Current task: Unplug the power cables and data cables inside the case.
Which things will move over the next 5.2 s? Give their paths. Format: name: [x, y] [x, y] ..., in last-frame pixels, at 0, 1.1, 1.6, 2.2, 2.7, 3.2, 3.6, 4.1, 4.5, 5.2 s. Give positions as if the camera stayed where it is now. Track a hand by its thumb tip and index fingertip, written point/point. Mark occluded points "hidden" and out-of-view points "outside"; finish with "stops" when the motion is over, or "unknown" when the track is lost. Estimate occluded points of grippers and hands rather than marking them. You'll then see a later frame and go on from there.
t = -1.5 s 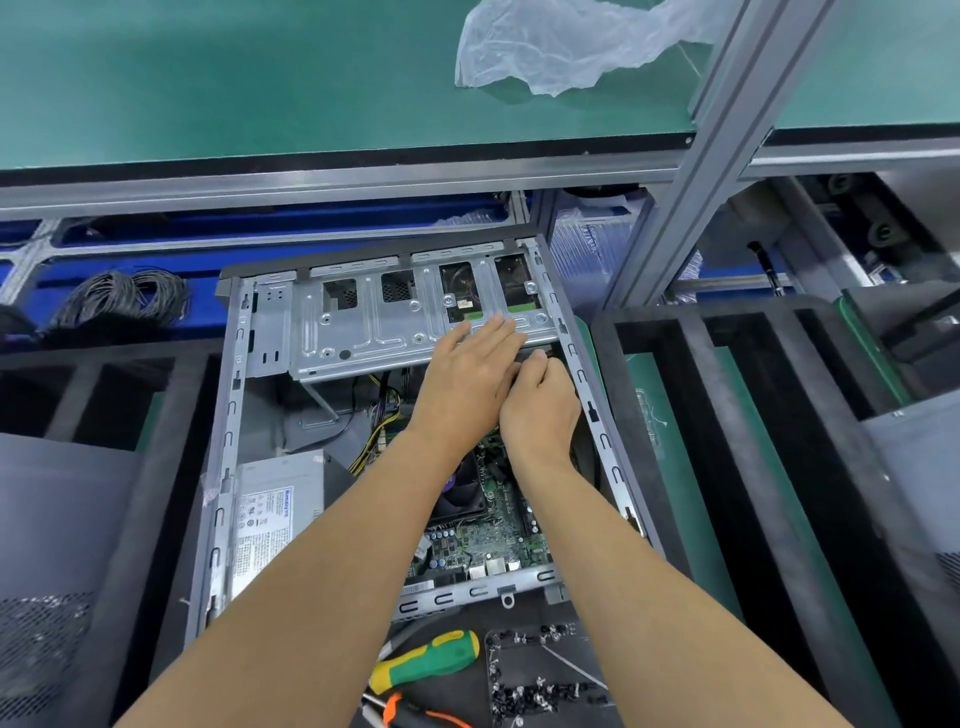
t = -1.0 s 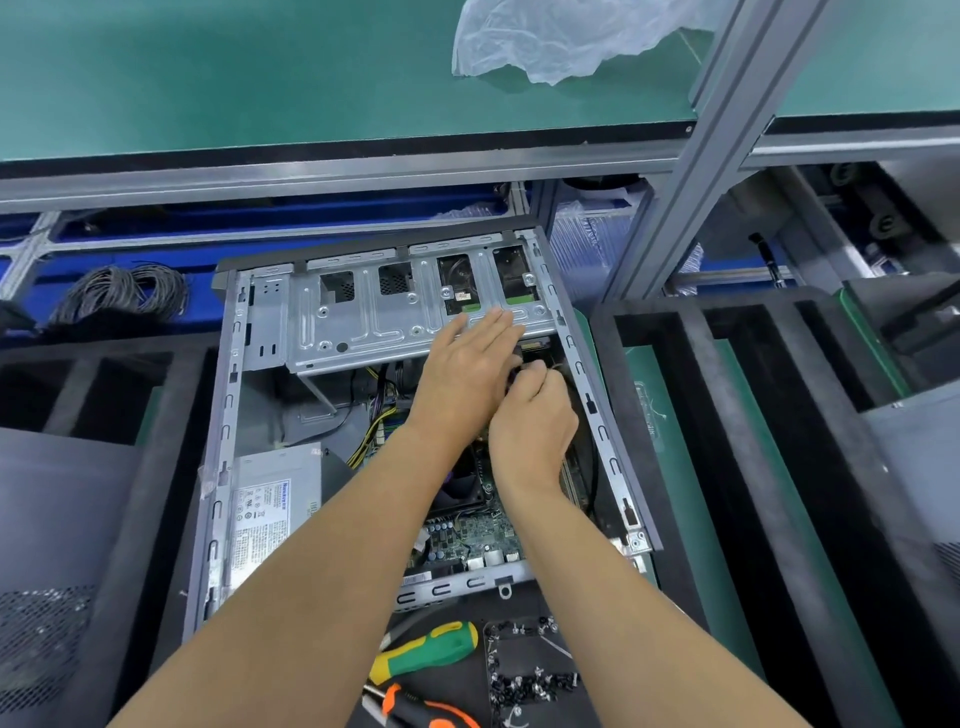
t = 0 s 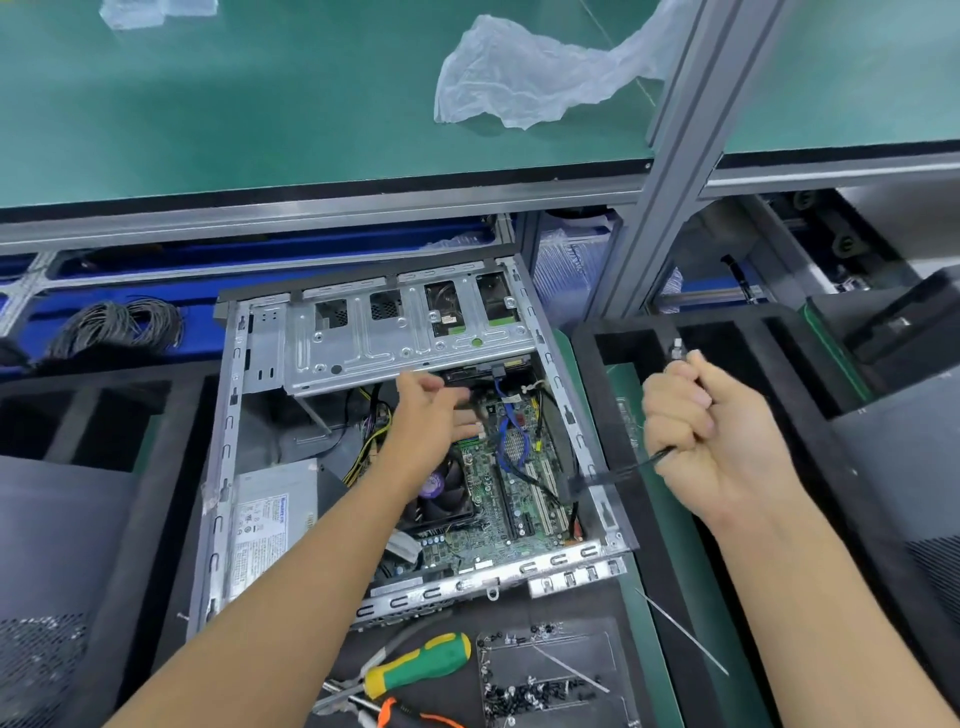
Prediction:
black power cable: [612, 474] [433, 488] [754, 494] [688, 564] [694, 525] stops
left hand: [451, 388]/[442, 387] [431, 326]/[463, 350] [522, 390]/[530, 390] [496, 424]/[483, 402] [474, 416]/[489, 400] [493, 402]/[487, 396] [517, 396]/[524, 382] [519, 397]/[514, 397] [514, 401]/[508, 411] [509, 402]/[501, 409]
right hand: [684, 353]/[697, 376] [492, 376]/[479, 416] [833, 449]/[813, 445] [658, 496]/[677, 518] [646, 373]/[629, 377] [583, 400]/[575, 380] [567, 401]/[569, 384] [539, 481]/[518, 479] [528, 480]/[527, 476] [537, 469]/[530, 458]

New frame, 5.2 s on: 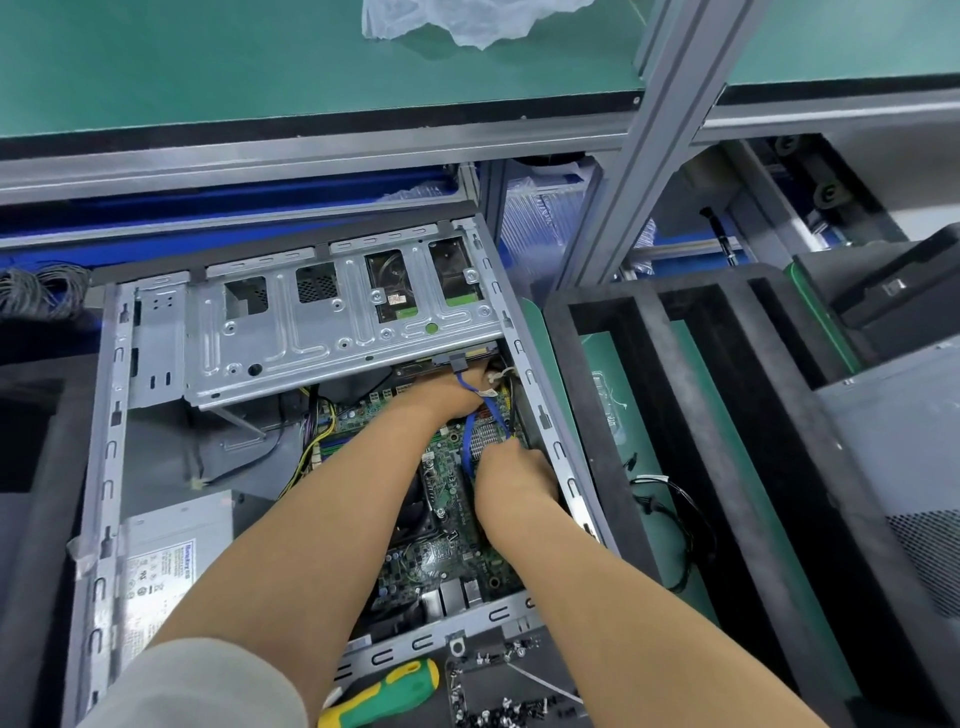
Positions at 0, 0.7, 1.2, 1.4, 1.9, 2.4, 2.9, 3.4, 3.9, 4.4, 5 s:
blue SATA data cable: [480, 429] [479, 430] [474, 427] [470, 416] hidden hidden hidden [486, 460] [494, 455] [497, 446] [487, 486]
left hand: [475, 387]/[467, 397] [487, 376]/[473, 399] [450, 393]/[449, 380] [434, 392]/[430, 385] [432, 324]/[428, 360] [438, 324]/[429, 363] [422, 318]/[437, 362] [435, 426]/[461, 408] [463, 411]/[464, 405] [477, 404]/[470, 407] [471, 408]/[487, 401]
right hand: [509, 469]/[501, 453] [504, 459]/[498, 444] [500, 466]/[497, 451] [467, 429]/[478, 425] [470, 339]/[449, 369] [453, 352]/[430, 386] [475, 386]/[452, 419] [551, 423]/[532, 459] [554, 424]/[541, 466] [541, 428]/[531, 459] [502, 441]/[502, 432]

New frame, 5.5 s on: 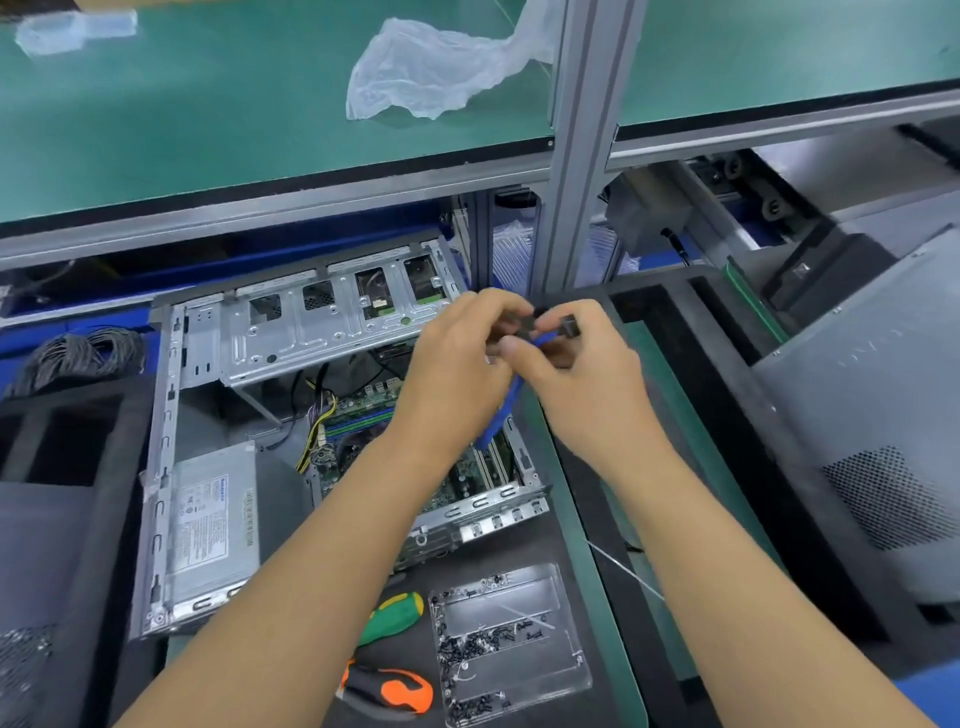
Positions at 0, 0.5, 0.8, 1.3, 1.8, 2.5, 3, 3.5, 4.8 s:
blue SATA data cable: [506, 398] [653, 486] [629, 509] [629, 517] stops
yellow and black power supply wires: [319, 422] [319, 422] [319, 422] [319, 422] [319, 422] [300, 424] [307, 429] [309, 418] [296, 396]
left hand: [489, 356]/[521, 313] [423, 387]/[430, 375] [359, 434]/[364, 422] [363, 453]/[357, 434] [355, 442]/[358, 448] [248, 406]/[268, 403] [293, 416]/[292, 424] [278, 440]/[275, 439] [253, 394]/[257, 419]
right hand: [503, 339]/[535, 327] [648, 437]/[658, 409] [625, 485]/[627, 449] [612, 432]/[627, 388] [383, 388]/[364, 383] [347, 404]/[346, 385] [354, 401]/[333, 388] [320, 405]/[333, 404] [327, 422]/[325, 421]

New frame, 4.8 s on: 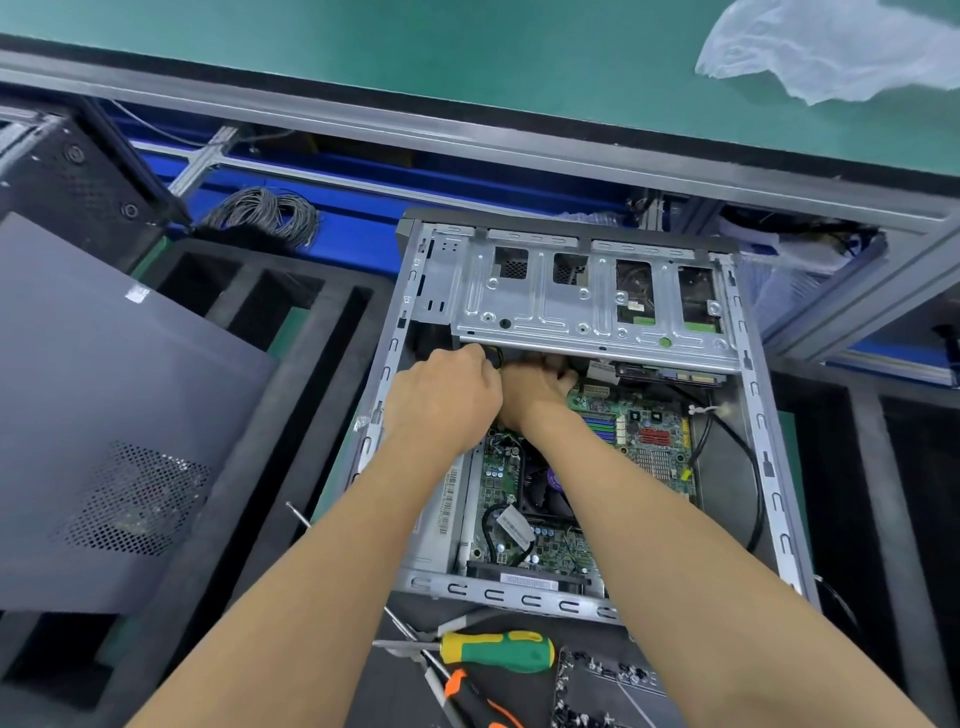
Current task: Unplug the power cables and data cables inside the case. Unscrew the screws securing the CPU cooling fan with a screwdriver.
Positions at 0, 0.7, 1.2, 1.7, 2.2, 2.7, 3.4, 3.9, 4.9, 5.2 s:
yellow and black power supply wires: [497, 365] [506, 372] [510, 374] [511, 373] [513, 373] [510, 378] [514, 378] [499, 396] stops
green and yellow screwdriver: [497, 650] [497, 650] [497, 650] [497, 650] [497, 650] [497, 650] [497, 650] [485, 648] [778, 588] [782, 457]
left hand: [476, 355]/[468, 382] [479, 359]/[469, 383] [483, 359]/[474, 378] [483, 360]/[476, 379] [480, 359]/[473, 378] [481, 357]/[474, 379] [511, 361]/[504, 373] [422, 663]/[410, 698] [548, 591]/[547, 567] [615, 481]/[616, 464]
right hand: [510, 403]/[505, 399] [537, 403]/[530, 390] [484, 446]/[494, 418] [489, 439]/[496, 412] [484, 419]/[496, 411] [501, 404]/[529, 424] [578, 484]/[571, 465] [502, 696]/[508, 666] [852, 603]/[832, 602] [820, 435]/[829, 450]

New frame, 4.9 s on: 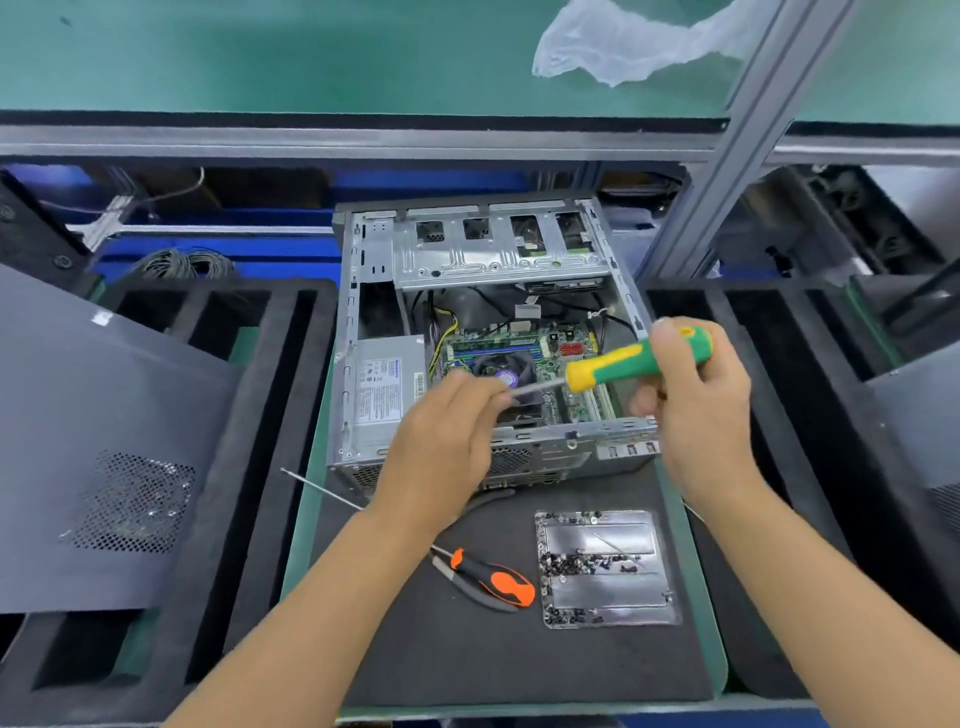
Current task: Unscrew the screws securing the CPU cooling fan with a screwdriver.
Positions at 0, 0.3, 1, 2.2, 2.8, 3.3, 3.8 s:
green and yellow screwdriver: [636, 359] [635, 302] [599, 305] [553, 304] [560, 309] [559, 315] [551, 309]
left hand: [496, 388]/[496, 391] [536, 350]/[536, 343] [544, 371]/[538, 357] [551, 366]/[531, 361] [561, 406]/[510, 352] stops
right hand: [656, 325]/[653, 337] [640, 265]/[653, 280] [588, 283]/[612, 278] [525, 278]/[568, 264] [536, 285]/[577, 275] [546, 298]/[579, 288] [510, 295]/[557, 302]

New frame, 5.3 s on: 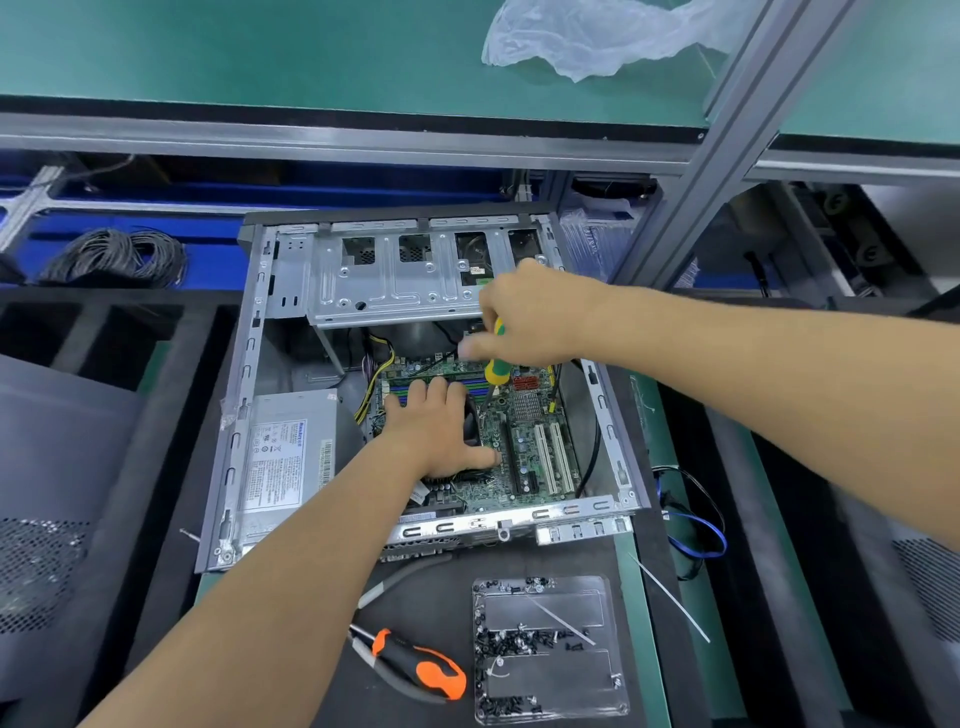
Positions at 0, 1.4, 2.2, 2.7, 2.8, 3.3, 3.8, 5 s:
green and yellow screwdriver: [499, 354] [494, 365] [491, 349] [470, 344] [472, 351] [495, 356] [492, 354] [486, 355]
right hand: [460, 346]/[510, 330] [481, 358]/[489, 334] [462, 346]/[471, 323] [435, 361]/[477, 320] [438, 338]/[482, 330] [467, 330]/[462, 325] [448, 337]/[500, 311] [476, 350]/[477, 328]

